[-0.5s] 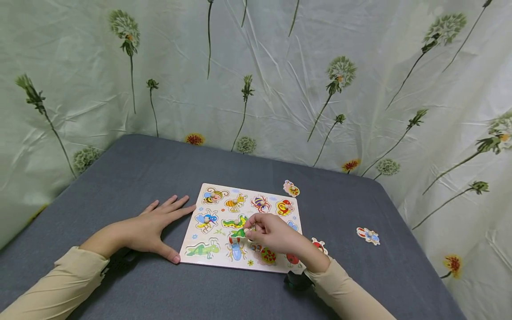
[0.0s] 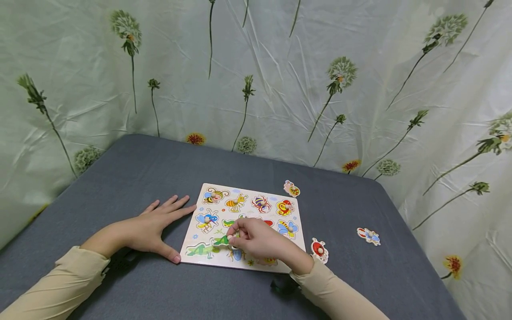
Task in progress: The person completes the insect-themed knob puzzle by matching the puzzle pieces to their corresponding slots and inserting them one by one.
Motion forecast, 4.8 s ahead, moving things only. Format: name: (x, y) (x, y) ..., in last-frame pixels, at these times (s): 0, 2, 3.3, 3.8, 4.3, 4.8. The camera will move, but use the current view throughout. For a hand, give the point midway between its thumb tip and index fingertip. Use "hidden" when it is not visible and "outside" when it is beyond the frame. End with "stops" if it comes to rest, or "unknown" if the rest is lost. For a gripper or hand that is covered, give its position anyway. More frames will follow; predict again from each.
green grasshopper puzzle piece: (224, 240) (200, 250) stops
right hand: (226, 242) (201, 253) (275, 236) (321, 228) (355, 226) (366, 232)

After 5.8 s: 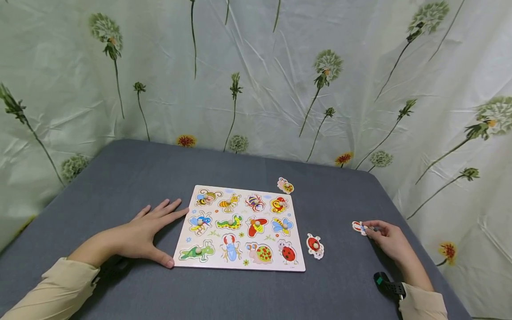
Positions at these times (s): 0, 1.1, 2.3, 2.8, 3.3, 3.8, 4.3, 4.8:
blue stag beetle puzzle piece: (362, 228) (357, 229) (355, 229) (348, 228) (342, 228) (332, 227) (322, 228) (307, 226)
right hand: (364, 230) (358, 233) (356, 231) (349, 229) (342, 229) (332, 228) (321, 228) (306, 226)

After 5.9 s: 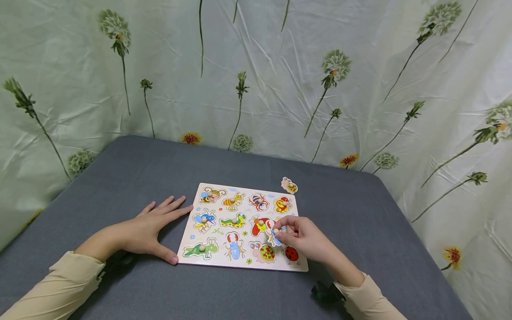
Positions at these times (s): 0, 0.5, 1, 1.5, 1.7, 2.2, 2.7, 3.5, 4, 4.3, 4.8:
blue stag beetle puzzle piece: (274, 233) (260, 238) (249, 242) (238, 245) (236, 246) stops
right hand: (273, 236) (260, 240) (248, 242) (236, 247) (233, 248) (230, 249) (231, 249) (232, 249) (250, 228) (264, 211) (279, 194)

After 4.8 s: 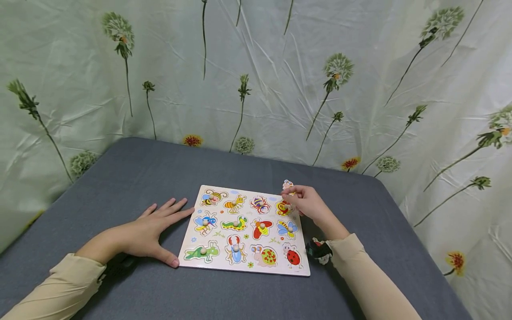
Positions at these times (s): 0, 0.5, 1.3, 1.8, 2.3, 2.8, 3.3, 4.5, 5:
pink and yellow snail puzzle piece: (289, 186) (291, 188) (290, 188) (289, 188) (290, 188) (295, 189) (291, 194) (278, 225) (269, 244)
right hand: (281, 196) (290, 188) (291, 189) (290, 190) (291, 190) (295, 191) (292, 196) (280, 227) (271, 247)

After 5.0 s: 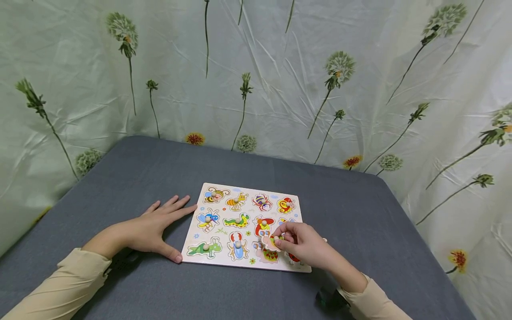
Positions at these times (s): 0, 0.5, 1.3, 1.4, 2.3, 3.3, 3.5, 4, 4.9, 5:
pink and yellow snail puzzle piece: (270, 241) (267, 250) stops
right hand: (273, 244) (267, 251) (264, 255) (264, 255) (265, 255) (293, 241) (301, 239) (314, 238) (318, 249) (318, 249)

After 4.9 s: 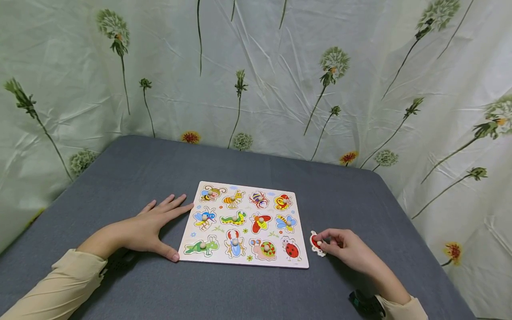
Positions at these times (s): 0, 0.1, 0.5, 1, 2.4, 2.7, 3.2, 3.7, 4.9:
red ladybug puzzle piece: (318, 244) (318, 244) (320, 242) (322, 241) (320, 243) (320, 243) (319, 242) (313, 243) (292, 248)
right hand: (315, 245) (315, 245) (316, 244) (318, 245) (318, 244) (318, 244) (317, 243) (311, 243) (289, 249)

